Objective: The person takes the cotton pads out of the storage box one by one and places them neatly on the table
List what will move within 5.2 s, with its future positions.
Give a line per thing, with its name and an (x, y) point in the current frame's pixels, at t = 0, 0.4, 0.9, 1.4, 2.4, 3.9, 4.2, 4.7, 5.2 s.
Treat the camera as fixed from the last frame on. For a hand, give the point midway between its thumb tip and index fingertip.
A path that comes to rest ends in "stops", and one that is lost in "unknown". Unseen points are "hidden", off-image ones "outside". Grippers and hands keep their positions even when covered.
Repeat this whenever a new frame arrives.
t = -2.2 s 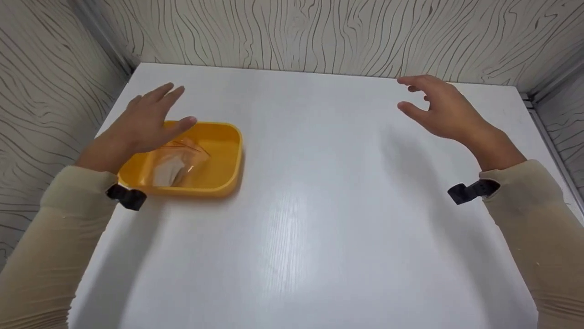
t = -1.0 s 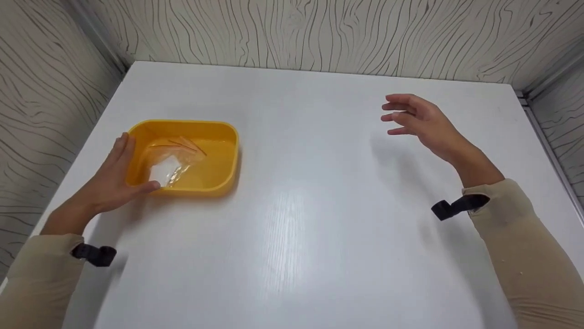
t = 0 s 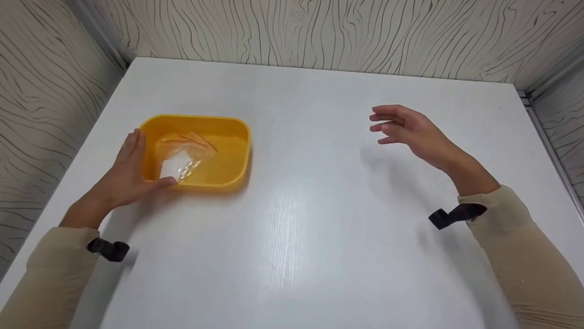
yellow plastic storage box: (194, 153) (210, 153) (230, 152) (245, 153) (257, 159) hidden hidden (256, 158) (256, 158)
cotton pad in clear zip bag: (182, 160) (196, 160) (216, 159) (229, 160) (238, 164) (236, 165) stops
left hand: (165, 164) (181, 163) (202, 162) (218, 162) (230, 169) unknown
right hand: (382, 127) (370, 126) (352, 125) (326, 126) (283, 135) (251, 153) (249, 157) (247, 161) (243, 153)

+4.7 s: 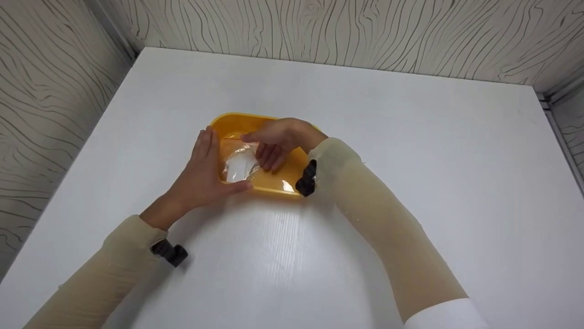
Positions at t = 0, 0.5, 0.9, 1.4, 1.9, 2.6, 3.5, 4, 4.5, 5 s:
cotton pad in clear zip bag: (244, 162) (242, 162) (238, 161) (236, 161) (238, 162) (241, 161) (243, 159) (245, 159) (250, 158) (256, 152)
right hand: (256, 158) (253, 149) (246, 150) (239, 153) (242, 159) (244, 156) (244, 151) (245, 152) (253, 151) (262, 145)

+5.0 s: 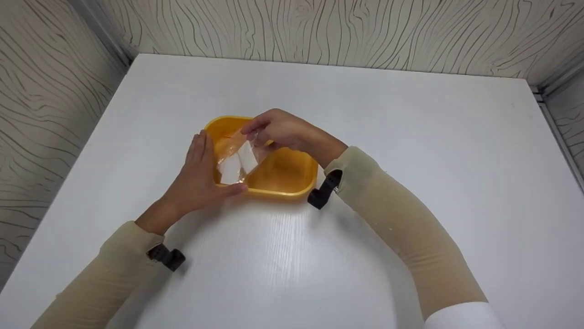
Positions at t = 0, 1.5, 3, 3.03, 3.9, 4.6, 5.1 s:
cotton pad in clear zip bag: (250, 154) (268, 136) (295, 138) (296, 138) (315, 141) (325, 142) (337, 142)
right hand: (256, 147) (278, 130) (307, 132) (307, 132) (327, 136) (336, 137) (348, 138)

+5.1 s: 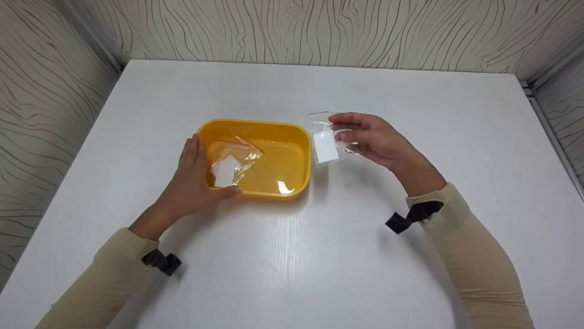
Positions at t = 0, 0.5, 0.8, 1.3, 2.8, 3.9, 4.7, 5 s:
cotton pad in clear zip bag: (328, 142) (336, 144) (343, 145) (355, 146) (399, 151) (420, 157) (434, 160) (441, 161)
right hand: (340, 138) (347, 139) (353, 141) (367, 142) (413, 149) (436, 157) (451, 161) (458, 160)

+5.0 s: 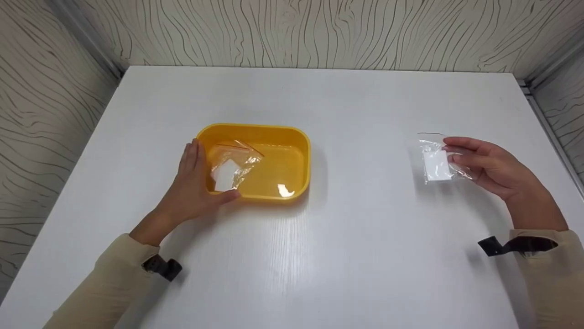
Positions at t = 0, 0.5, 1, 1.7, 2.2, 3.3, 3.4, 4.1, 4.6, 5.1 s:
cotton pad in clear zip bag: (440, 161) (448, 161) (458, 162) (469, 165) (471, 167) (465, 170) stops
right hand: (457, 160) (466, 160) (476, 162) (483, 164) (484, 166) (474, 167) (473, 167) (474, 167) (478, 166) (479, 163)

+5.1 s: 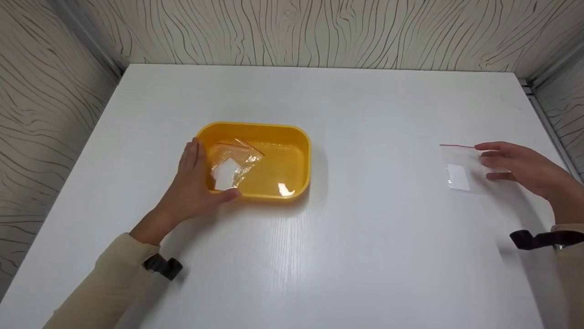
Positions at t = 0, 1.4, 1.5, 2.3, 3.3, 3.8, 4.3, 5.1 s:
right hand: (480, 163) (486, 154) (486, 154) (476, 153) (460, 150) (455, 149) (449, 148) (438, 146)

